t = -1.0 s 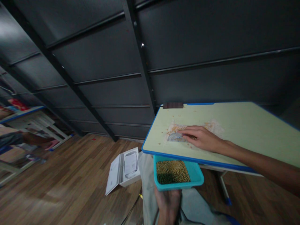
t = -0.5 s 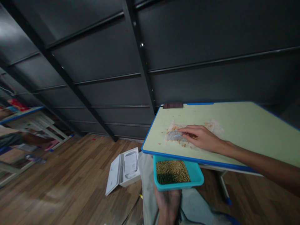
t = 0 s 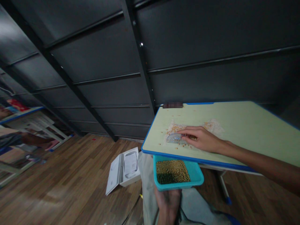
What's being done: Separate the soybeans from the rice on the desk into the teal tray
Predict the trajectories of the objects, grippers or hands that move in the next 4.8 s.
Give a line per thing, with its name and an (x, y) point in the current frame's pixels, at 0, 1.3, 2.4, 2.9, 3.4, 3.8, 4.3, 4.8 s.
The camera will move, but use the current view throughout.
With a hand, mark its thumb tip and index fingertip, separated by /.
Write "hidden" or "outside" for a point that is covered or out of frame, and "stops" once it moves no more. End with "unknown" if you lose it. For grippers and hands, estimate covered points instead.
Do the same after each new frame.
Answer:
clear plastic protractor: (176, 139) (176, 144) (176, 146) (177, 135) (177, 135) (177, 135) (176, 138) (176, 139)
right hand: (184, 138)/(175, 135) (183, 142)/(175, 139) (184, 144)/(175, 140) (185, 135)/(177, 130) (185, 135)/(177, 130) (185, 136)/(176, 131) (184, 138)/(175, 133) (184, 139)/(175, 134)

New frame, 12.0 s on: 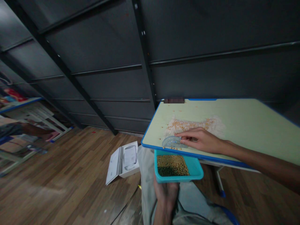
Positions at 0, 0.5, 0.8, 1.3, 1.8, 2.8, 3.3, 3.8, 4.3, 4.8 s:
clear plastic protractor: (173, 142) (173, 143) (173, 144) (173, 143) (173, 144) (179, 135) (179, 137) (179, 127) (179, 129) (177, 134)
right hand: (182, 142)/(174, 137) (182, 143)/(173, 138) (182, 144)/(174, 139) (182, 143)/(174, 138) (182, 144)/(174, 139) (186, 133)/(181, 130) (185, 135)/(177, 131) (187, 127)/(180, 123) (185, 129)/(178, 125) (184, 134)/(175, 130)

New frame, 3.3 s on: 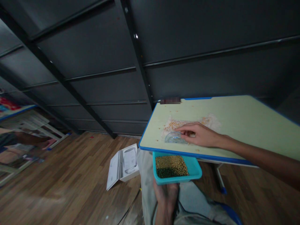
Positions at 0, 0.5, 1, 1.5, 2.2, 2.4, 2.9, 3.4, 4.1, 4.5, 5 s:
clear plastic protractor: (175, 138) (175, 128) (175, 130) (173, 136) (171, 142) (172, 141) (175, 130) (174, 132) (172, 136) (171, 138) (171, 144)
right hand: (182, 136)/(173, 132) (183, 128)/(176, 124) (182, 130)/(174, 126) (180, 135)/(172, 131) (179, 141)/(170, 137) (179, 140)/(170, 137) (182, 130)/(173, 126) (181, 131)/(173, 127) (179, 134)/(172, 131) (179, 137)/(171, 134) (179, 144)/(170, 140)

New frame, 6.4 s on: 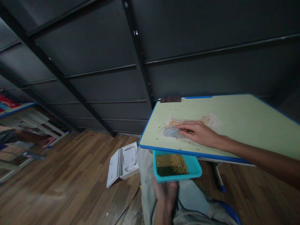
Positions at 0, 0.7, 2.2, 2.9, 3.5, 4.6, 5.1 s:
clear plastic protractor: (173, 133) (171, 139) (175, 134) (176, 137) (177, 138) (177, 142) (179, 142)
right hand: (180, 132)/(173, 129) (179, 138)/(172, 134) (182, 134)/(174, 129) (183, 136)/(173, 131) (184, 136)/(174, 133) (185, 140)/(175, 137) (189, 140)/(178, 136)

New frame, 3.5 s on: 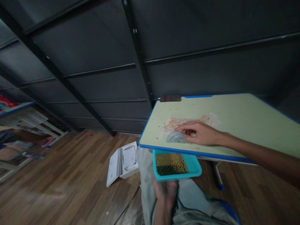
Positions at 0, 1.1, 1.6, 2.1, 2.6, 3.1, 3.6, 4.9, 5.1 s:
teal plastic tray: (177, 165) (177, 165) (177, 165) (180, 166) (181, 168) (181, 169) (181, 169) (183, 170) (189, 175)
clear plastic protractor: (176, 137) (177, 142) (179, 141) (183, 142) (183, 143) (184, 142) (184, 140) (191, 142) (192, 142)
left hand: (160, 166)/(162, 159) (161, 165)/(161, 157) (160, 165)/(162, 157) (164, 165)/(167, 158) (165, 167)/(168, 158) (165, 167)/(169, 159) (165, 167)/(169, 158) (166, 168)/(171, 159) (173, 169)/(178, 159)
right hand: (184, 136)/(174, 132) (184, 140)/(175, 136) (188, 139)/(178, 136) (192, 141)/(182, 137) (191, 144)/(181, 139) (192, 141)/(182, 138) (191, 139)/(181, 137) (196, 140)/(187, 137) (197, 140)/(188, 137)

